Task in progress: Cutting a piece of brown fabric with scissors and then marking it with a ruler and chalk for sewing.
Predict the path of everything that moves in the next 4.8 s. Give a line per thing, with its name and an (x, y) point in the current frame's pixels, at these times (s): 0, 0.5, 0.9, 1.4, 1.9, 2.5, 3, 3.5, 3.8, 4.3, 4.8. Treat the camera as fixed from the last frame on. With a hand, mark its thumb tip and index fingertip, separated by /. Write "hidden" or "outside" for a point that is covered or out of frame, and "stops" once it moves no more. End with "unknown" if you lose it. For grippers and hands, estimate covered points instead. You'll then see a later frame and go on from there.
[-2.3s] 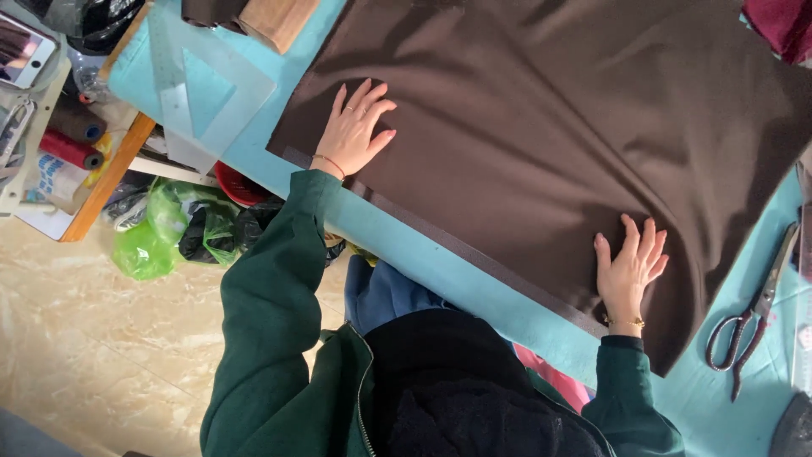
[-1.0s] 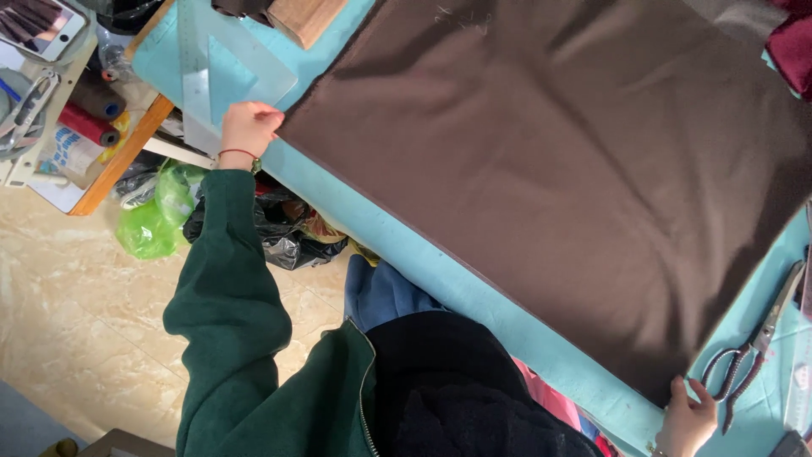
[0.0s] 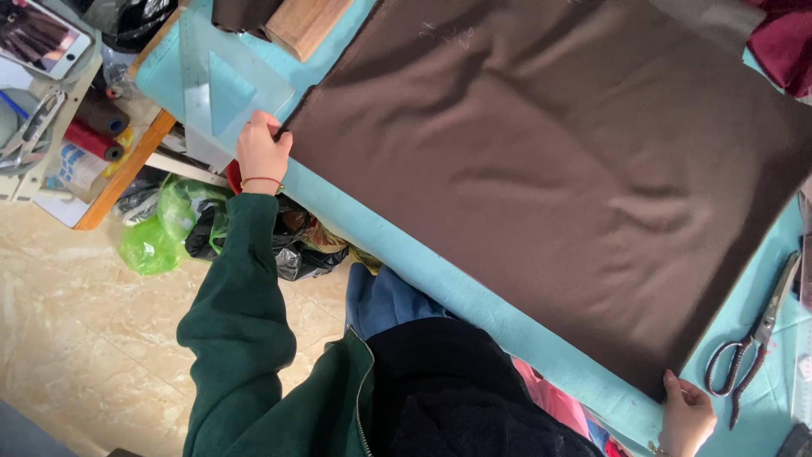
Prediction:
large brown fabric piece: (552, 152) (556, 160) (557, 170) (685, 29) (647, 19) (566, 144) (554, 160) (549, 162) (552, 164) (566, 152) (564, 138)
left hand: (286, 134)/(279, 130) (298, 127)/(277, 134) (270, 112)/(285, 106) outside outside (310, 107)/(296, 113) (371, 162)/(362, 140) (453, 185)/(458, 145) (452, 181)/(455, 140) (469, 163)/(468, 132) (455, 4)/outside
right hand: (670, 372)/(675, 385) (673, 376)/(665, 381) (756, 450)/(785, 424) outside unknown

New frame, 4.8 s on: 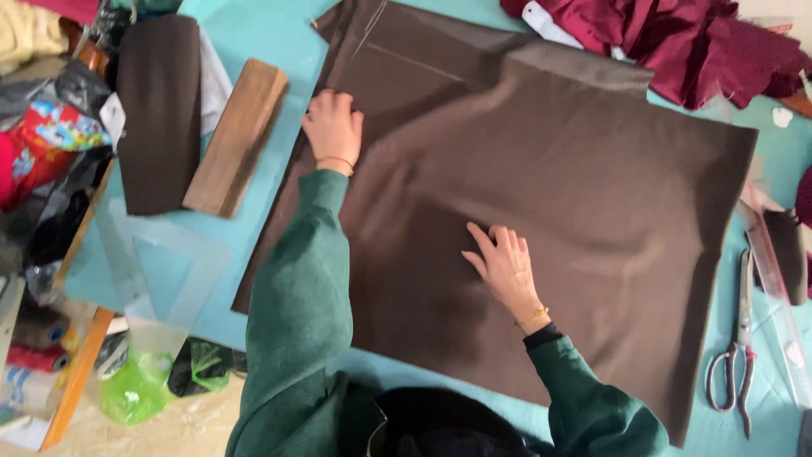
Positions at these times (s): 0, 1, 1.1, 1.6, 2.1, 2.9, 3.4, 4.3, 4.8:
large brown fabric piece: (501, 216) (515, 206) (516, 204) (512, 203) (505, 203) (494, 214) (482, 233) (493, 234) (493, 234)
left hand: (363, 117)/(349, 101) (355, 47)/(325, 62) (351, 39)/(323, 52) (332, 39)/(330, 45) (463, 212)/(472, 176) (409, 267)/(401, 226) (387, 323)/(369, 292) (384, 313)/(365, 281) (487, 364)/(494, 326)
right hand: (464, 256)/(472, 227) (469, 238)/(471, 216) (470, 238)/(472, 216) (471, 241)/(474, 218) (472, 218)/(475, 190) (559, 258)/(570, 231) (571, 320)/(586, 297) (575, 322)/(593, 301) (538, 385)/(560, 364)

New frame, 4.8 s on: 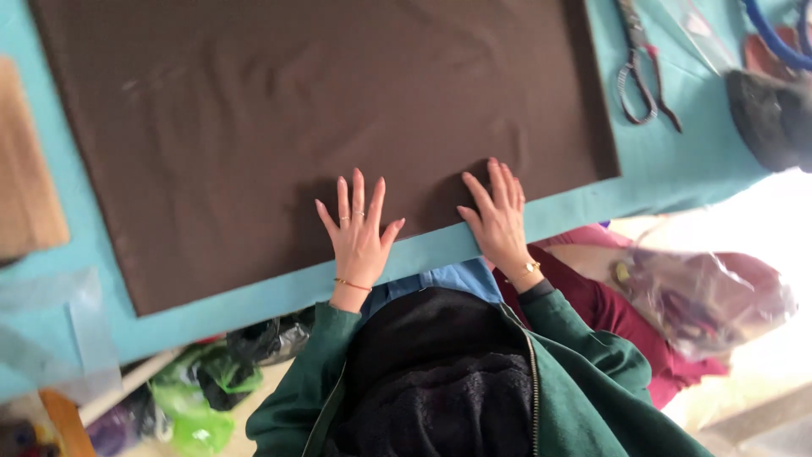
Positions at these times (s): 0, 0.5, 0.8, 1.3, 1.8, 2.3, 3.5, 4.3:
large brown fabric piece: (324, 89) (324, 89) (324, 87) (327, 80) (345, 53) (339, 65) (343, 89) (343, 89)
left hand: (401, 218)/(379, 179) (411, 222)/(399, 183) (411, 224)/(397, 184) (453, 195)/(437, 153) (482, 128)/(461, 85) (459, 116)/(431, 83) (342, 211)/(298, 203) (475, 198)/(455, 161)
right hand: (458, 207)/(466, 175) (476, 181)/(480, 152) (526, 155)/(538, 127) (517, 143)/(530, 108) (494, 71)/(488, 32) outside (487, 60)/(475, 29) (595, 174)/(606, 146)

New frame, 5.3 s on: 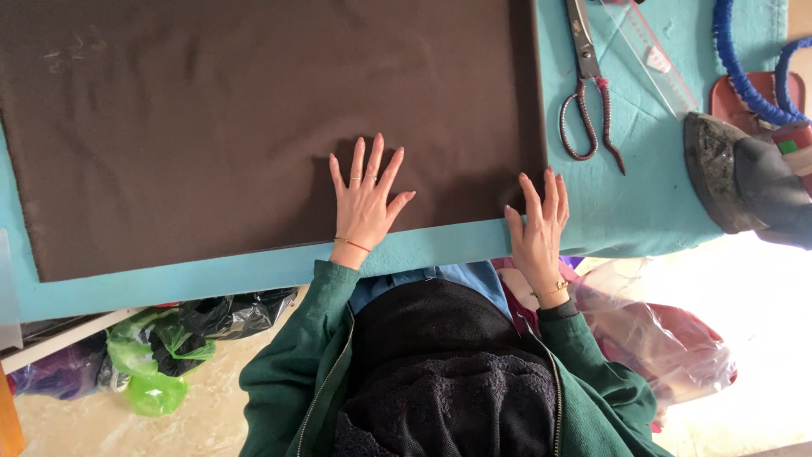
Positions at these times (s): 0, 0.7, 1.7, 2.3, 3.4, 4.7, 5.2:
clear ruler with red edge: (641, 44) (641, 44) (641, 44) outside (648, 71) (510, 203) (514, 204)
white tailor's chalk: (657, 60) (657, 60) (640, 64) hidden hidden (508, 304) (535, 293)
left hand: (414, 192)/(404, 149) (410, 145)/(390, 99) (439, 102)/(426, 51) (424, 179)/(403, 133) (416, 190)/(397, 152) (483, 179)/(493, 139) (486, 174)/(487, 140)
right hand: (506, 207)/(523, 178) (575, 140)/(598, 106) (635, 41)/(645, 29) (633, 66)/(650, 60) (670, 144)/(678, 160) (509, 300)/(512, 303) (532, 284)/(538, 287)

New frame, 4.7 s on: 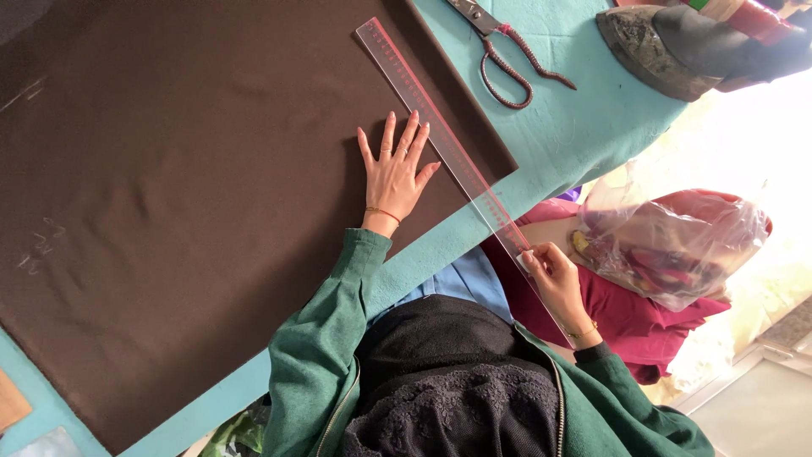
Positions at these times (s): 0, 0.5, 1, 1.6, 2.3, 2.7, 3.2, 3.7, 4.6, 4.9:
clear ruler with red edge: (467, 178) (470, 182) (452, 158) (429, 129) (435, 146) (369, 58) (78, 354) (175, 423) (144, 429) (143, 425)
white tailor's chalk: (524, 260) (541, 238) (420, 47) (362, 25) (426, 134) (467, 205) (330, 332) (251, 410) (219, 415) (223, 409)
left hand: (441, 162)/(430, 122) (441, 156)/(427, 126) (421, 106)/(391, 67) (422, 102)/(379, 49) (417, 101)/(374, 53) (424, 131)/(417, 119) (158, 337)/(179, 320) (183, 414)/(196, 413) (160, 421)/(160, 422) (165, 419)/(159, 423)
right hand: (522, 256)/(527, 257) (535, 231)/(542, 231) (414, 56)/(417, 49) (373, 21)/(387, 23) (516, 238)/(518, 242) (476, 205)/(475, 209) (336, 312)/(341, 302) (258, 387)/(265, 382) (228, 394)/(236, 390) (233, 387)/(238, 384)

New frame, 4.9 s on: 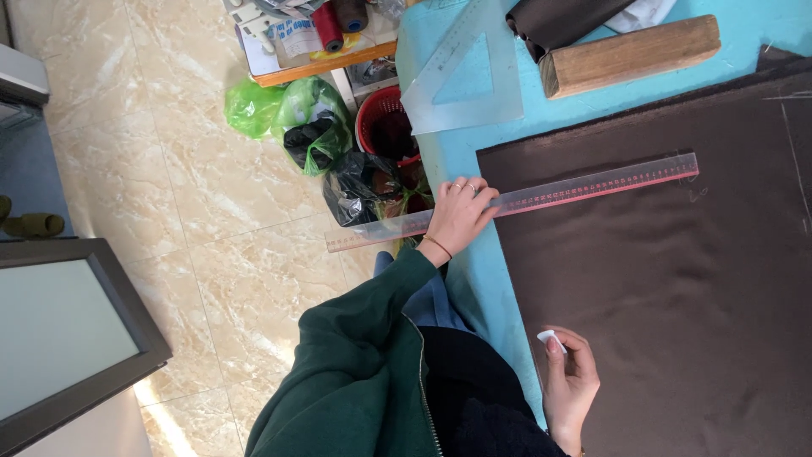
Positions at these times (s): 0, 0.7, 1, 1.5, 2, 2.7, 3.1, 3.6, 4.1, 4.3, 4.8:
clear ruler with red edge: (514, 202) (511, 199) (508, 199) (508, 195) (528, 181) (521, 185) (519, 186) (513, 189) (513, 189) (513, 189) (502, 191)
white tailor's chalk: (551, 339) (544, 332) (546, 335) (542, 324) (496, 241) (484, 243) (504, 258) (571, 326) (562, 319) (564, 318) (556, 313)
left hand: (495, 204)/(493, 196) (471, 215)/(464, 200) (468, 213)/(465, 200) (468, 213)/(468, 199) (468, 209)/(466, 194) (473, 207)/(471, 189) (472, 206)/(474, 187) (501, 434)/(566, 441) (525, 349)/(540, 357) (478, 231)/(471, 214) (439, 207)/(426, 205)
right hand: (553, 340)/(548, 337) (548, 337)/(543, 332) (548, 337)/(541, 330) (541, 324)/(536, 321) (496, 242)/(498, 243) (481, 242)/(482, 242) (503, 259)/(503, 258) (575, 326)/(566, 326) (567, 320)/(560, 318) (568, 320)/(562, 318) (559, 314)/(554, 311)

